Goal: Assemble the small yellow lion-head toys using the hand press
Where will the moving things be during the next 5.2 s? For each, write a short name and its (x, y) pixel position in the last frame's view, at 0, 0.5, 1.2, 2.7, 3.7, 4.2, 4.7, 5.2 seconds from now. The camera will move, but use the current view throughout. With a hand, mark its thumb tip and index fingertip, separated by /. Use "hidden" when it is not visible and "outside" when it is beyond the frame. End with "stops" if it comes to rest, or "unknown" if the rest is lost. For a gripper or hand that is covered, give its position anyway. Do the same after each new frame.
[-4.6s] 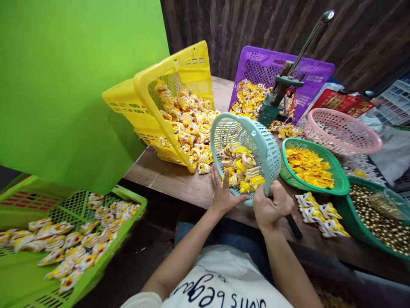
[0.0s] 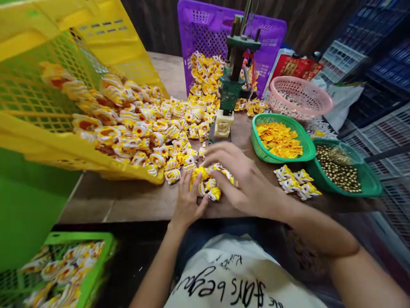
yellow lion-head toy: hidden hidden hidden (238, 161) (249, 154) (246, 155) (250, 160) (239, 168)
yellow lion-head toy: hidden hidden hidden hidden hidden hidden (211, 167) (199, 162)
left hand: (208, 195)/(201, 173) (213, 195)/(206, 177) (208, 197)/(202, 181) (235, 166)/(237, 145) (250, 171)/(239, 158) (246, 170)/(236, 160) (221, 172)/(216, 155) (206, 167)/(196, 151)
right hand: (227, 178)/(218, 176) (256, 182)/(254, 173) (237, 186)/(242, 176) (242, 153)/(235, 154) (258, 151)/(253, 145) (255, 152)/(250, 149) (250, 161)/(251, 153) (239, 171)/(241, 161)

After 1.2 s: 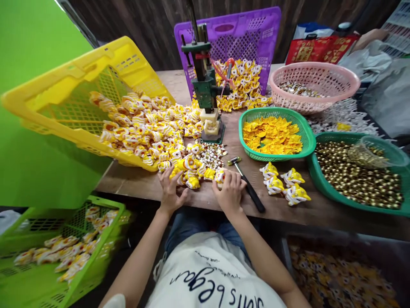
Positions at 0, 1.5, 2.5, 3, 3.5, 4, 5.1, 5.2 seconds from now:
yellow lion-head toy: hidden (202, 153) (213, 147) (212, 148) (221, 154) (209, 160) (215, 155) (215, 156)
yellow lion-head toy: hidden hidden hidden hidden (187, 159) (176, 154) (203, 158) (204, 158)
left hand: (188, 186)/(183, 171) (199, 158)/(204, 139) (215, 164)/(206, 151) (212, 163)/(206, 153) (195, 164)/(193, 149) (180, 158)/(176, 145) (195, 157)/(202, 149) (195, 156)/(202, 149)
right hand: (215, 179)/(222, 171) (205, 146)/(206, 148) (218, 144)/(220, 139) (218, 145)/(220, 143) (220, 155)/(227, 148) (208, 163)/(215, 155) (219, 151)/(222, 152) (220, 151)/(222, 153)

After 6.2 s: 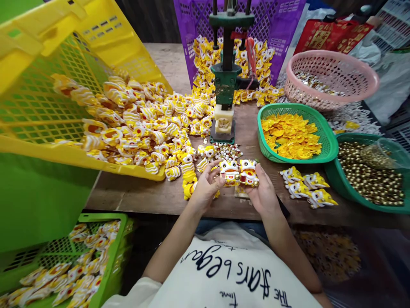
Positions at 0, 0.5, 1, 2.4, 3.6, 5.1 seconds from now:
yellow lion-head toy: (249, 173) (247, 212) (246, 203) (248, 206) stops
yellow lion-head toy: (229, 173) (230, 211) (229, 202) hidden (228, 202) (228, 202)
yellow lion-head toy: hidden hidden hidden hidden (183, 170) (199, 200)
yellow lion-head toy: hidden hidden hidden hidden (216, 172) (213, 189)
left hand: (226, 179)/(221, 162) (227, 221)/(230, 200) (224, 209)/(229, 198) (199, 195)/(192, 184) (196, 174)/(189, 174) (181, 176)/(181, 169)
right hand: (257, 165)/(250, 166) (242, 219)/(246, 202) (242, 211)/(244, 194) (207, 193)/(203, 180) (216, 165)/(217, 164) (190, 172)/(185, 169)

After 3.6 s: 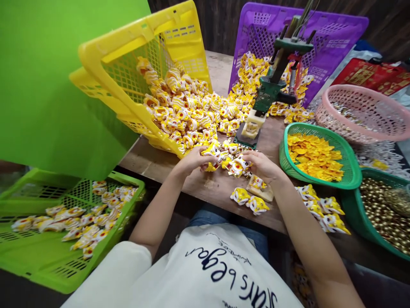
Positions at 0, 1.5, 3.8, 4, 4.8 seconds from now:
yellow lion-head toy: (211, 154) (213, 186) stops
yellow lion-head toy: (237, 166) (228, 180) stops
yellow lion-head toy: hidden (207, 160) (209, 160) (205, 163) (209, 171)
left hand: (221, 161)/(213, 160) (203, 160)/(205, 155) (211, 159)/(208, 159) (209, 166)/(207, 157) (205, 171)/(207, 159)
right hand: (240, 158)/(239, 159) (213, 159)/(208, 156) unknown

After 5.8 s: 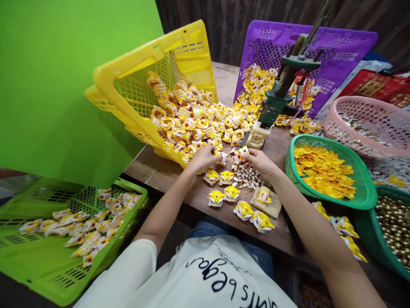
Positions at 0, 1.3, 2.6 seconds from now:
yellow lion-head toy: (240, 155) (250, 145) (257, 136)
left hand: (221, 156)/(214, 157) (255, 154)/(252, 144) (252, 136)/(251, 143)
right hand: (238, 155)/(239, 156) (254, 145)/(249, 143) (259, 144)/(257, 144)

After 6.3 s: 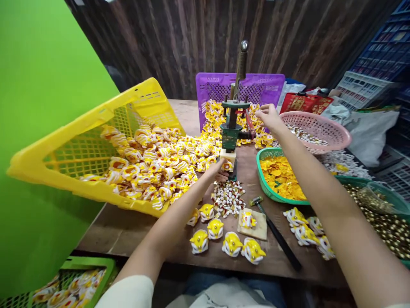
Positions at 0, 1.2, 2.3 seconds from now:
yellow lion-head toy: (253, 251) (322, 257) (317, 256)
left hand: (229, 157)/(228, 168) (265, 223)/(263, 222) (244, 204)/(246, 188)

